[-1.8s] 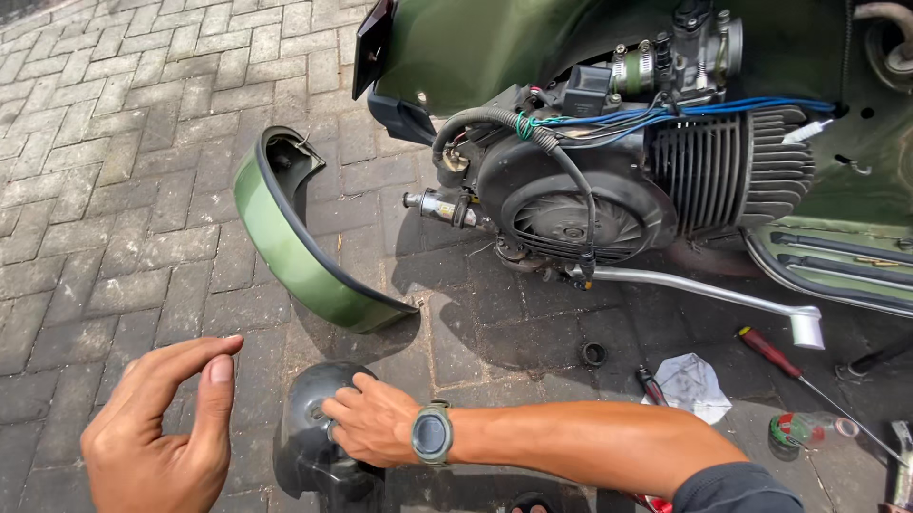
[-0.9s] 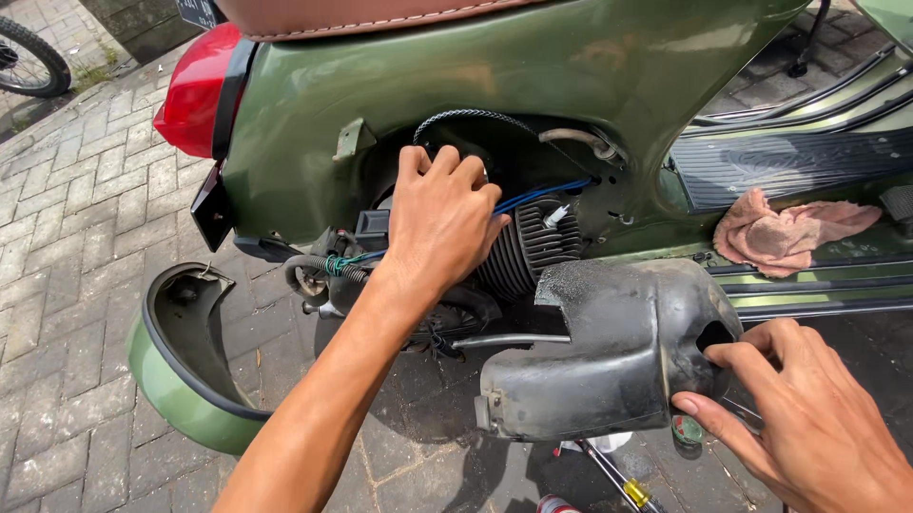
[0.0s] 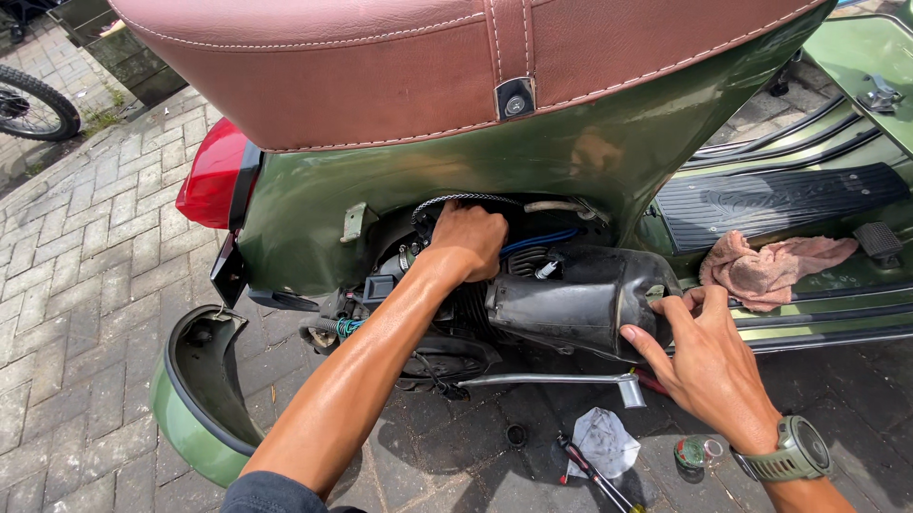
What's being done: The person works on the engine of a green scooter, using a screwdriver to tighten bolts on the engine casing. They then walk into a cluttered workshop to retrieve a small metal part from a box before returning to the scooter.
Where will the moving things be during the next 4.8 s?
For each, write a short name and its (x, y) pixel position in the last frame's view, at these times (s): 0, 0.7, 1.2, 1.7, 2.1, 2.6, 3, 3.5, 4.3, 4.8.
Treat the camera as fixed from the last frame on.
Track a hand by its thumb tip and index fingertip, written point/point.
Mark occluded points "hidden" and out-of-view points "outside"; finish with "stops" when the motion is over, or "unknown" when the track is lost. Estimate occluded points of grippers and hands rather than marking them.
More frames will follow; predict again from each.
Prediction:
black plastic engine shroud: (585, 302) (584, 295) (581, 293) (562, 290) (533, 286) (536, 289) (529, 283) (520, 293) stops
left hand: (483, 252)/(488, 250) (485, 255)/(492, 246) (474, 262)/(487, 236) (476, 262)/(488, 234) (475, 261)/(487, 241) (475, 262)/(487, 245) (474, 259)/(487, 236) (480, 262)/(489, 236) (415, 304)/(408, 284) (412, 307)/(404, 296)
right hand: (630, 336)/(657, 308) (631, 331)/(657, 300) (625, 322)/(657, 303) (606, 320)/(639, 295) (574, 306)/(602, 273) (572, 292)/(627, 258) (560, 291)/(621, 254) (552, 291)/(592, 264) (547, 283)/(588, 268) (555, 278)/(594, 269)

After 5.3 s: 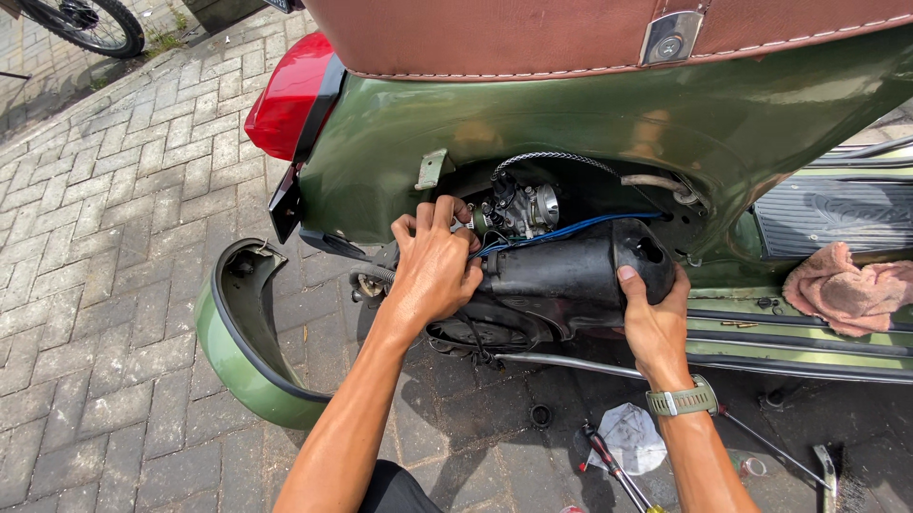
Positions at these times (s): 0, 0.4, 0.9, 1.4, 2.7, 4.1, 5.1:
black plastic engine shroud: (578, 274) (579, 275) (577, 273) (565, 277) (563, 271) (562, 270) (556, 278)
left hand: (474, 272)/(464, 261) (474, 268)/(465, 257) (474, 266)/(465, 257) (464, 271)/(466, 249) (545, 215)/(547, 209) (544, 213)/(551, 189) (471, 267)/(473, 256)
right hand: (630, 264)/(675, 266) (621, 263)/(668, 268) (617, 259)/(660, 272) (599, 269)/(649, 276) (626, 285)/(658, 245) (613, 320)/(670, 255) (601, 335)/(660, 264)

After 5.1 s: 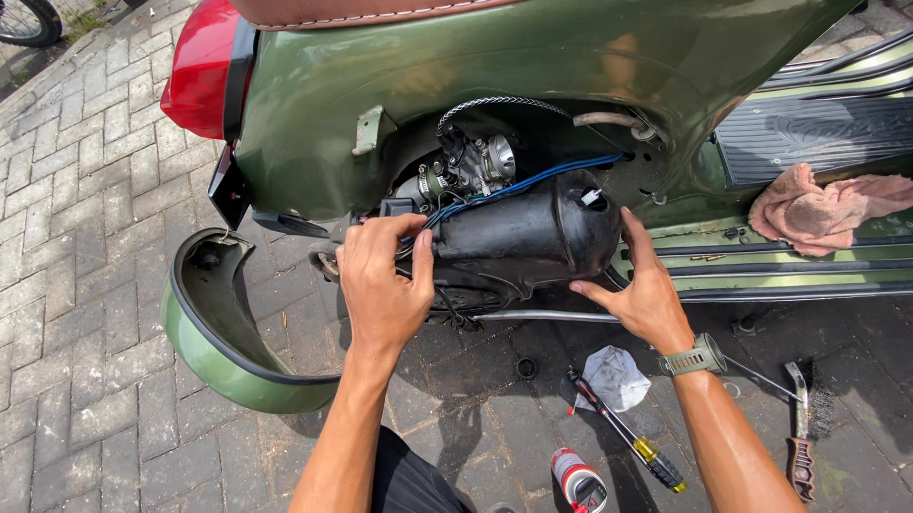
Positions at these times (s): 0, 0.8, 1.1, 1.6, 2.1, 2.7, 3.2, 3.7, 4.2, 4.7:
small metal screw: (733, 232) (733, 232) (733, 232) (751, 223) (663, 278) (621, 310) (560, 371) (535, 370) (517, 340) (521, 329)
red and black handled screwdriver: (595, 400) (595, 400) (595, 400) (595, 400) (595, 400) (595, 400) (599, 406) (599, 408) (587, 447) (568, 429)
left hand: (424, 232)/(424, 220) (546, 353)/(543, 345) (568, 342)/(572, 336) (594, 332)/(600, 324) (665, 288)/(671, 270) (619, 318)/(629, 310) (555, 372)/(560, 366) (532, 365)/(535, 367) (513, 335)/(519, 335) (514, 325)/(522, 325)
right hand: (571, 286)/(626, 206) (844, 295)/(838, 282) (752, 239)/(762, 235) (747, 217)/(745, 218) (652, 271)/(641, 271) (623, 309)/(612, 308) (588, 421)/(603, 395) (603, 424)/(607, 408) (590, 455)/(575, 450) (577, 454)/(555, 400)

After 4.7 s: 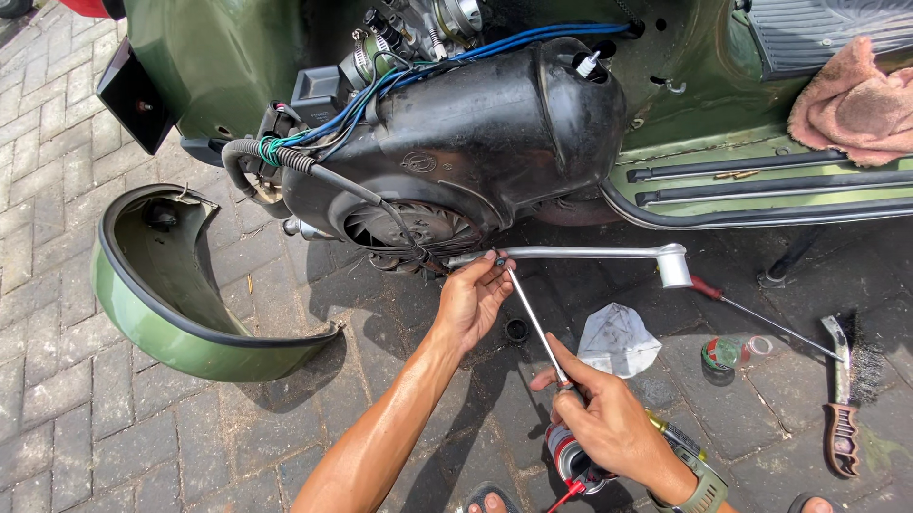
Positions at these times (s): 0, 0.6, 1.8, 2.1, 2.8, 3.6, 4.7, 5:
red and black handled screwdriver: (556, 370) (547, 363) (511, 368) (511, 361) (506, 357) (513, 358) (515, 352) (509, 352)
left hand: (493, 254)/(503, 255) (493, 246)/(507, 249) (494, 249)/(501, 249) (495, 255)/(500, 251) (506, 278)/(512, 284) (510, 267)/(517, 272) (516, 261)/(513, 269) (512, 267)/(512, 275)
right hand: (567, 401)/(541, 338) (549, 382)/(532, 326) (503, 348)/(493, 326) (505, 324)/(501, 338) (492, 316)/(493, 333) (506, 312)/(494, 328) (500, 316)/(501, 326) (500, 311)/(486, 325)

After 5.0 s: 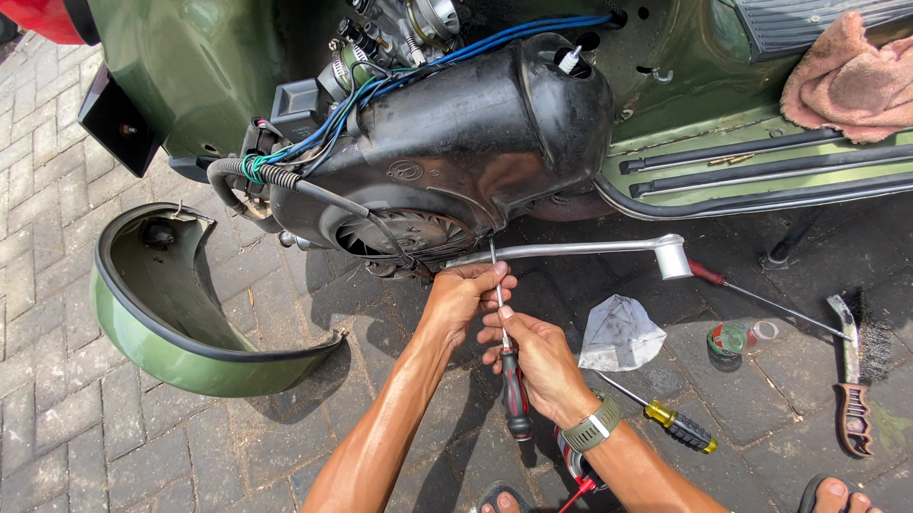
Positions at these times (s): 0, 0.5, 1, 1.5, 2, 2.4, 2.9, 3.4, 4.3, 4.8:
left hand: (506, 264)/(507, 272) (505, 272)/(513, 278) (505, 268)/(509, 270) (511, 261)/(502, 269) (512, 281)/(513, 288) (511, 287)/(506, 296) (505, 283)/(518, 294) (512, 289)/(512, 298) (518, 280)/(519, 296) (512, 285)/(524, 299)
right hand: (496, 308)/(484, 323) (498, 336)/(490, 343) (507, 356)/(510, 359) (526, 359)/(499, 358) (526, 357)/(489, 369) (513, 365)/(510, 374) (512, 365)/(516, 368) (504, 380)/(516, 370) (527, 347)/(489, 360) (518, 348)/(490, 362)

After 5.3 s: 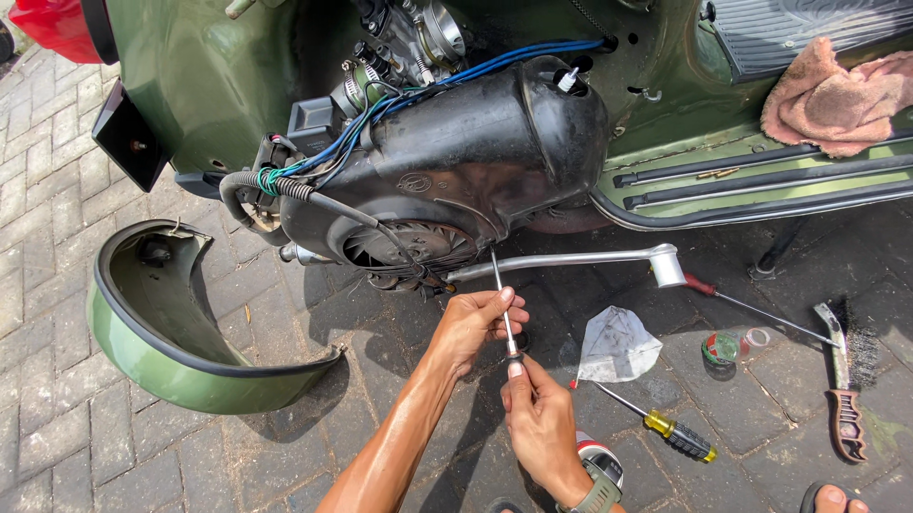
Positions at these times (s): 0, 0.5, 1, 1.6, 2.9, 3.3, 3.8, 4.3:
red and black handled screwdriver: (512, 352) (509, 352) (515, 353) (516, 355) (492, 359) (441, 343) (461, 339) (460, 343)
left hand: (512, 290)/(524, 305) (508, 285)/(520, 301) (515, 290)/(524, 309) (513, 294)/(528, 309) (500, 299)/(514, 330) (454, 309)/(470, 347) (472, 300)/(489, 339) (471, 306)/(489, 341)
right hand: (514, 365)/(502, 388) (507, 374)/(498, 368) (526, 359)/(496, 353) (521, 365)/(504, 335) outside outside outside outside

